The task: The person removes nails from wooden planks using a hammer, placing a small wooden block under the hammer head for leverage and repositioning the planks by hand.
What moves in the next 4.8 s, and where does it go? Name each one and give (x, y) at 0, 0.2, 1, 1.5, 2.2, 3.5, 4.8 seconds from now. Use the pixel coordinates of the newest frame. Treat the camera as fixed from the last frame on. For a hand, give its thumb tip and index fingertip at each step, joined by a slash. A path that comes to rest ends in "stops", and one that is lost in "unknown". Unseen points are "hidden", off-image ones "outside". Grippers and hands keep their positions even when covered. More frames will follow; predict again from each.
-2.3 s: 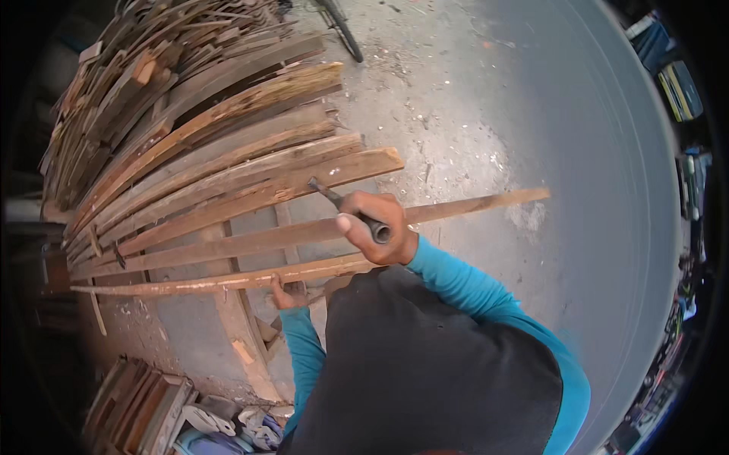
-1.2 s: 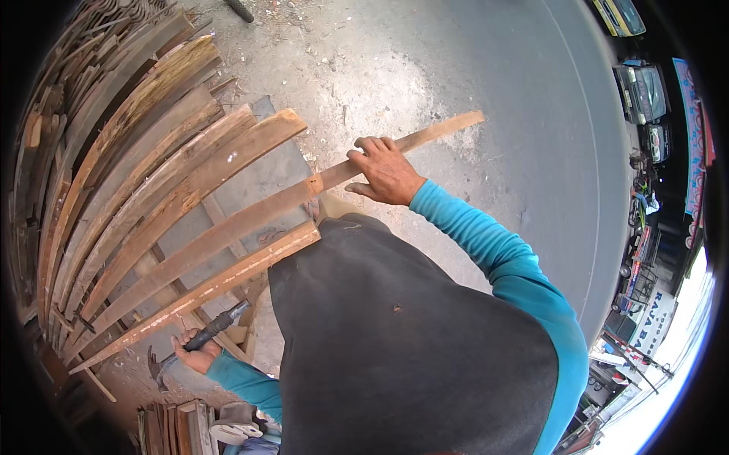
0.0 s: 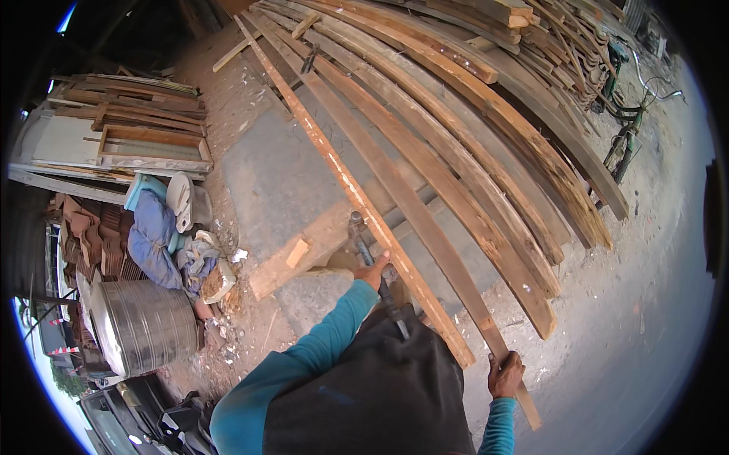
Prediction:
claw hammer: (375, 271) (377, 272) (373, 265) (349, 256) (469, 281) (449, 315) (445, 301)
long plank with white paint flecks: (347, 182) (361, 196) (360, 192) (361, 203) (352, 190) (363, 214) (344, 178)
long thin brown plank: (387, 176) (409, 192) (412, 168) (375, 125) stops
left hand: (387, 253)/(381, 262) (388, 250)/(381, 258) (382, 236)/(379, 246) (354, 247)/(355, 248) (370, 241)/(395, 239) (387, 230)/(382, 232) (370, 217)/(380, 218)
right hand: (490, 359)/(506, 358) (480, 345)/(496, 345) (465, 282)/(482, 284) (391, 316)/(403, 292) (457, 329)/(470, 322) (440, 355)/(462, 348) (447, 347)/(456, 336)

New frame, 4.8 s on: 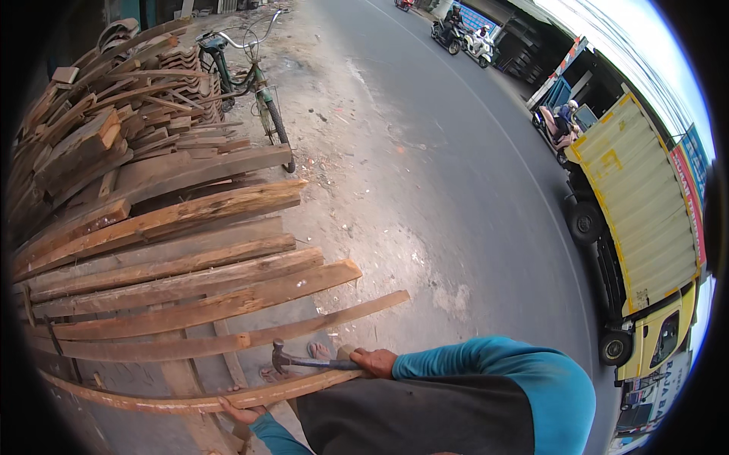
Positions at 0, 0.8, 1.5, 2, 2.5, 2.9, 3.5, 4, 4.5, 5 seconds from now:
claw hammer: (316, 363) (351, 384) outside outside outside (194, 453) outside (172, 424) outside outside
long plank with white paint flecks: (177, 405) (196, 443) (155, 363) (155, 363) (155, 363) (155, 363) (155, 363) (135, 380) (132, 401) (116, 413)
left hand: (217, 400)/(222, 390) (244, 417)/(251, 416) (308, 432)/(309, 422) (346, 444)/(347, 441) outside outside outside (156, 414)/(149, 394) (157, 423)/(150, 405) (153, 419)/(139, 398)
right hand: (363, 371)/(355, 360) (384, 386)/(384, 369) outside/(334, 449) outside/(343, 449) outside (157, 443)/(163, 440) (161, 450)/(172, 450) (152, 407)/(160, 407) outside outside

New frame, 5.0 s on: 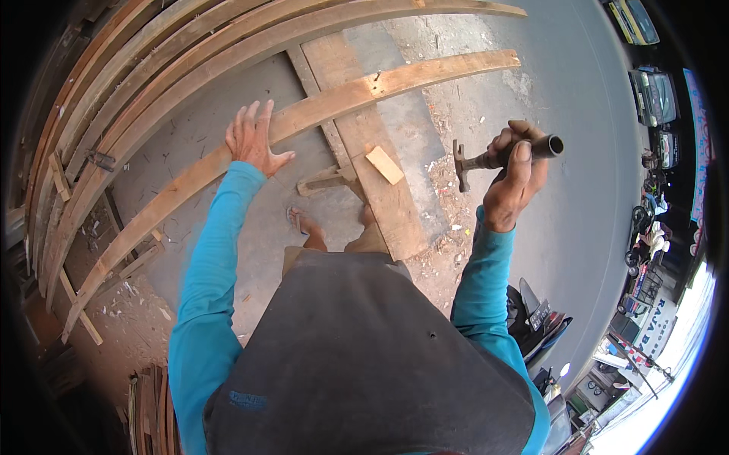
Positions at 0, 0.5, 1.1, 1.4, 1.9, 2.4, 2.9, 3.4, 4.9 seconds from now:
claw hammer: (499, 157) (539, 237) (561, 193) (506, 52) outside outside outside outside outside
long plank with white paint flecks: (211, 167) (283, 151) (283, 151) (283, 151) (283, 151) (283, 151) (283, 151) (283, 151) (234, 59)
small wooden block: (385, 165) (376, 154) (342, 88) (352, 79) (351, 69) (355, 72) (354, 86) (351, 90) (368, 92)
left hand: (283, 150)/(270, 102) (375, 168)/(385, 145) (357, 93)/(354, 70) (347, 66)/(350, 43) (323, 39)/(334, 10) (319, 31)/(333, 7) (307, 39)/(328, 24) (302, 41)/(315, 28) (219, 98)/(235, 47)
right hand: (524, 141)/(515, 123) (589, 223)/(573, 207) (594, 183)/(585, 172) (568, 43)/(551, 43) outside outside outside outside outside

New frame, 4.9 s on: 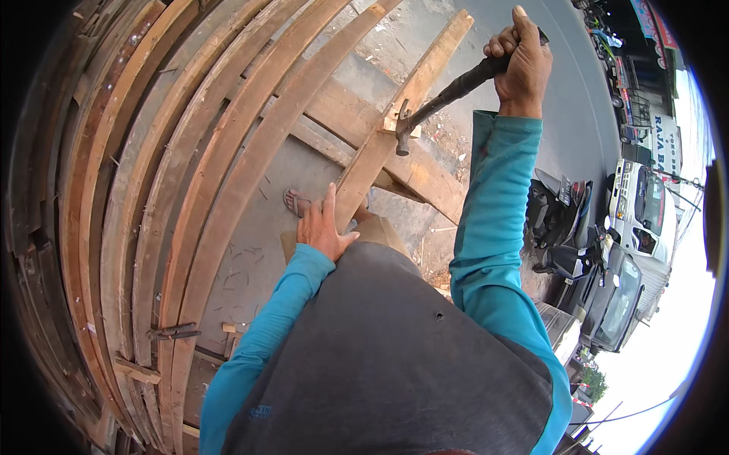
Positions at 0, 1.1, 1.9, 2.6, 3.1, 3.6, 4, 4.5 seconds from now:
claw hammer: (461, 86) (476, 145) (444, 120) (373, 272) (445, 330) (497, 280) (430, 391) (407, 391)
long plank with white paint flecks: (347, 199) (336, 207) (345, 207) (336, 201) (351, 187) (291, 305) stops
small wooden block: (399, 125) (399, 125) (399, 125) (399, 125) (399, 125) (413, 171) (326, 292) (324, 293)
left hand: (352, 235)/(329, 184) (367, 253)/(338, 243) (345, 260)/(321, 247) (338, 258)/(315, 247) (359, 261)/(335, 235) (434, 232)/(422, 221) (354, 338)/(343, 334) (347, 341)/(348, 324)
right hand: (516, 13)/(513, 33) (548, 81)/(545, 97) (498, 31)/(501, 51) (428, 237)/(416, 256) (505, 325)/(493, 333) (535, 257)/(530, 264) (480, 401)/(476, 382) (399, 400)/(405, 389)

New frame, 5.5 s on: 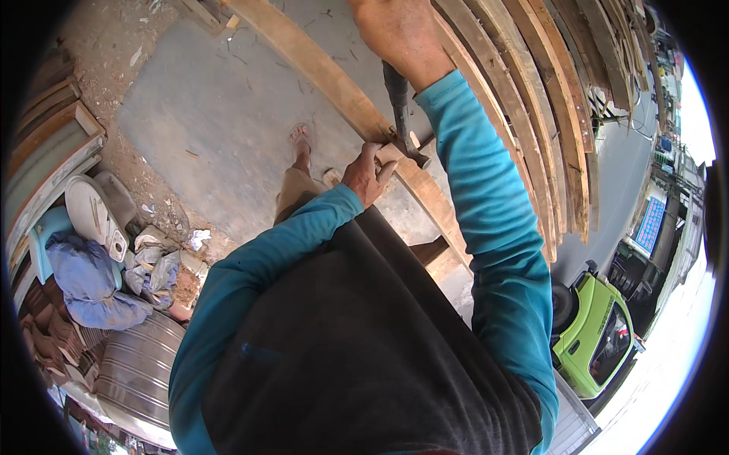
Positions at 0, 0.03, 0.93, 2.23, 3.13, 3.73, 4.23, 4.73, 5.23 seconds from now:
claw hammer: (396, 89) (393, 89) (380, 100) (460, 110) (502, 183) (525, 186) (568, 200) (577, 204) (562, 195)
long plank with white paint flecks: (336, 89) (336, 89) (333, 70) (335, 91) (347, 80) (332, 64) (315, 54) stops
small wooden block: (395, 151) (395, 153) (396, 146) (396, 146) (396, 146) (396, 146) (403, 138) (410, 141) (407, 145)
left hand: (394, 166)/(380, 149) (394, 166)/(380, 149) (350, 70)/(304, 80) (343, 63)/(304, 74) (357, 65)/(308, 74) (368, 57)/(328, 63) (398, 137)/(388, 141) stops
right hand: outside/(369, 5) outside/(364, 1) (336, 22)/(360, 47) (486, 103)/(486, 142) (559, 195)/(547, 214) (571, 180)/(554, 196) (583, 169)/(561, 188) (594, 176)/(572, 194) (593, 195)/(574, 211)

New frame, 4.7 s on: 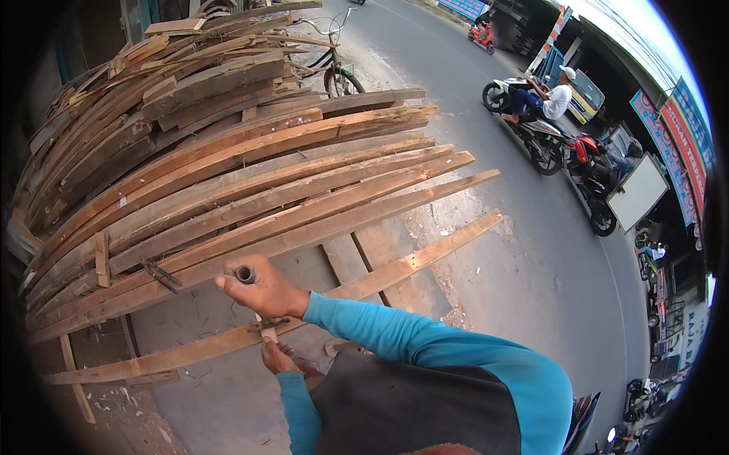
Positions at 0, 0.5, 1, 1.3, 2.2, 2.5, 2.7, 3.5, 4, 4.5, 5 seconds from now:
claw hammer: (252, 290) (217, 347) (286, 329) (322, 330) (253, 388) (207, 376) (193, 379) hidden hidden hidden hidden
small wooden block: (269, 333) (273, 335) (277, 336) (279, 336) (209, 318) (191, 383) (188, 423) (99, 432) (95, 388) stops
left hand: (263, 338)/(272, 338) (261, 341)/(272, 341) (275, 349)/(285, 349) (277, 346)/(286, 344) (210, 332)/(218, 328) (194, 394)/(199, 388) (195, 431)/(199, 428) (102, 440)/(104, 436) (100, 391)/(99, 393) stops
right hand: (213, 294)/(238, 305) (237, 281)/(260, 292) (297, 280)/(312, 294) (371, 279)/(373, 294) (235, 369)/(259, 364) (172, 346)/(192, 351) (164, 368)/(179, 362) unknown

